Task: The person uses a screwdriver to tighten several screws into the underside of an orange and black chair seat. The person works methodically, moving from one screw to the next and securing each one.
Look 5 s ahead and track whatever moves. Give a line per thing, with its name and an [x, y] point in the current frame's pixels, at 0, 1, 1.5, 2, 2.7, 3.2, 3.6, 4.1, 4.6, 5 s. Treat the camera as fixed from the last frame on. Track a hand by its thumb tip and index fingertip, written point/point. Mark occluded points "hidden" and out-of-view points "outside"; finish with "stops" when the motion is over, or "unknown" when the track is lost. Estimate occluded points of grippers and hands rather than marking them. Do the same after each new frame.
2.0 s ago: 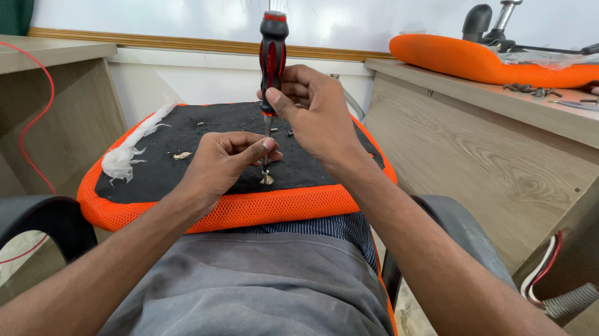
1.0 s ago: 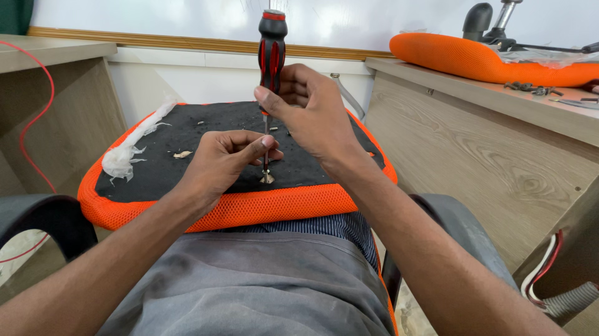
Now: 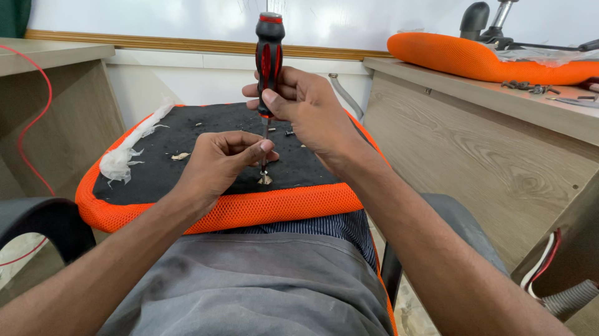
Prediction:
right hand: [261, 89]/[252, 78] [260, 101]/[272, 88] [261, 99]/[266, 90] [256, 102]/[271, 99] [257, 98]/[264, 90] [265, 104]/[267, 90] [263, 108]/[273, 93] [261, 106]/[271, 95] [259, 98]/[265, 93] [261, 98]/[264, 89]

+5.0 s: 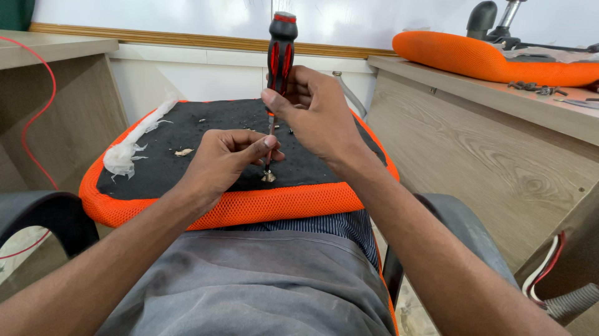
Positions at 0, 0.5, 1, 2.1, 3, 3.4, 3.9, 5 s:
right hand: [265, 95]/[268, 86] [265, 94]/[258, 78] [263, 96]/[258, 82] [268, 91]/[266, 75] [267, 94]/[261, 74] [267, 89]/[263, 73] [266, 102]/[273, 89] [265, 96]/[267, 83]

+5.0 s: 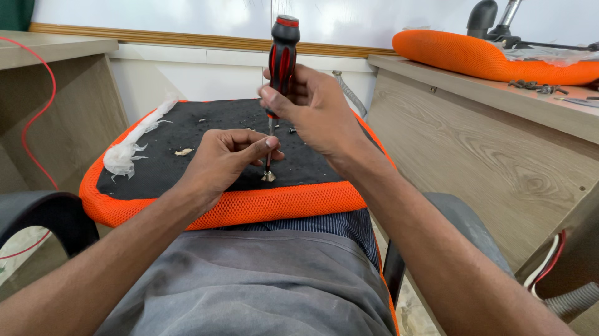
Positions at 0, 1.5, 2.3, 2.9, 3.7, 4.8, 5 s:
right hand: [263, 95]/[266, 81] [270, 101]/[278, 88] [271, 101]/[279, 92] [266, 97]/[262, 82] [274, 102]/[281, 90] [268, 85]/[267, 71] [270, 99]/[278, 90]

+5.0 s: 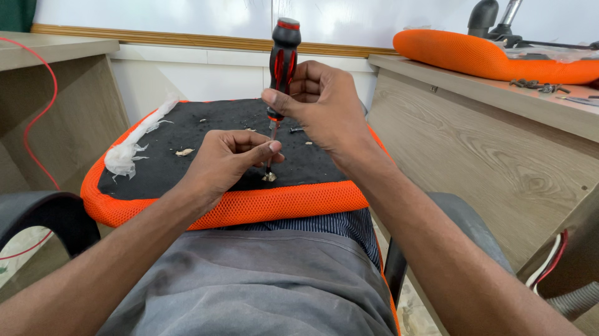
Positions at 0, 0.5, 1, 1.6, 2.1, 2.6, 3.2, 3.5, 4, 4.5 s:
left hand: [276, 147]/[279, 151] [276, 147]/[279, 151] [275, 146]/[280, 150] [276, 145]/[280, 150] [228, 107]/[243, 143] [221, 104]/[236, 153] [214, 101]/[241, 154] [252, 116]/[264, 141] [277, 148]/[276, 146] [277, 153]/[277, 149]
right hand: [270, 97]/[279, 88] [273, 103]/[281, 94] [271, 97]/[277, 90] [277, 90]/[266, 77] [273, 97]/[281, 86] [272, 94]/[277, 90] [270, 96]/[282, 89] [268, 92]/[278, 87] [280, 85]/[272, 79] [279, 86]/[274, 82]

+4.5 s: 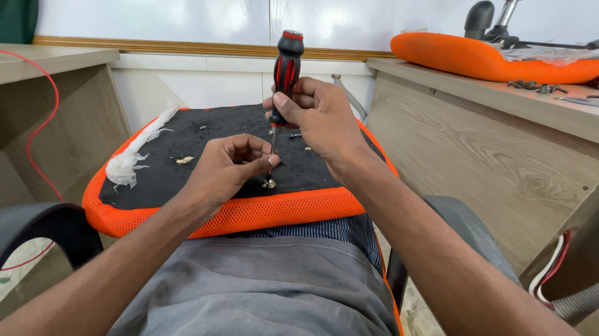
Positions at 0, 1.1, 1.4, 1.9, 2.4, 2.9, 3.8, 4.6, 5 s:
red and black screwdriver: [283, 92] [281, 93] [285, 94] [287, 95] [287, 94] [273, 92] [275, 92] [269, 92] [270, 93]
left hand: [275, 161]/[275, 157] [243, 130]/[245, 163] [243, 129]/[245, 166] [246, 141]/[245, 164] [281, 157]/[276, 152] [276, 156]/[279, 153] [275, 157]/[274, 159] stops
right hand: [275, 95]/[271, 91] [264, 109]/[278, 103] [270, 103]/[273, 96] [263, 111]/[281, 105] [262, 107]/[277, 108] [268, 104]/[266, 96] [264, 108]/[277, 96] [275, 102]/[263, 88] [264, 109]/[271, 96]

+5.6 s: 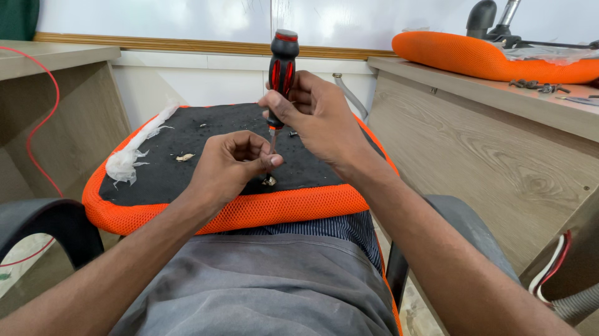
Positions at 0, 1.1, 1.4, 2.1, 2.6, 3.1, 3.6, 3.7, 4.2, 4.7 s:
red and black screwdriver: [279, 92] [269, 92] [275, 92] [283, 92] [280, 94] [277, 95] [267, 96] [274, 97] [264, 95] [276, 98]
left hand: [279, 158]/[272, 160] [272, 156]/[280, 158] [276, 157]/[276, 159] [278, 156]/[278, 153] [277, 157]/[277, 156] [274, 155]/[278, 154] [271, 153]/[282, 155] [271, 152]/[284, 155] [271, 154]/[281, 156] [278, 159]/[276, 156]
right hand: [266, 95]/[269, 92] [269, 114]/[264, 96] [263, 119]/[278, 114] [265, 101]/[268, 91] [261, 113]/[276, 104] [261, 114]/[275, 101] [268, 106]/[268, 85] [262, 108]/[273, 95] [272, 103]/[257, 91] [254, 118]/[264, 109]

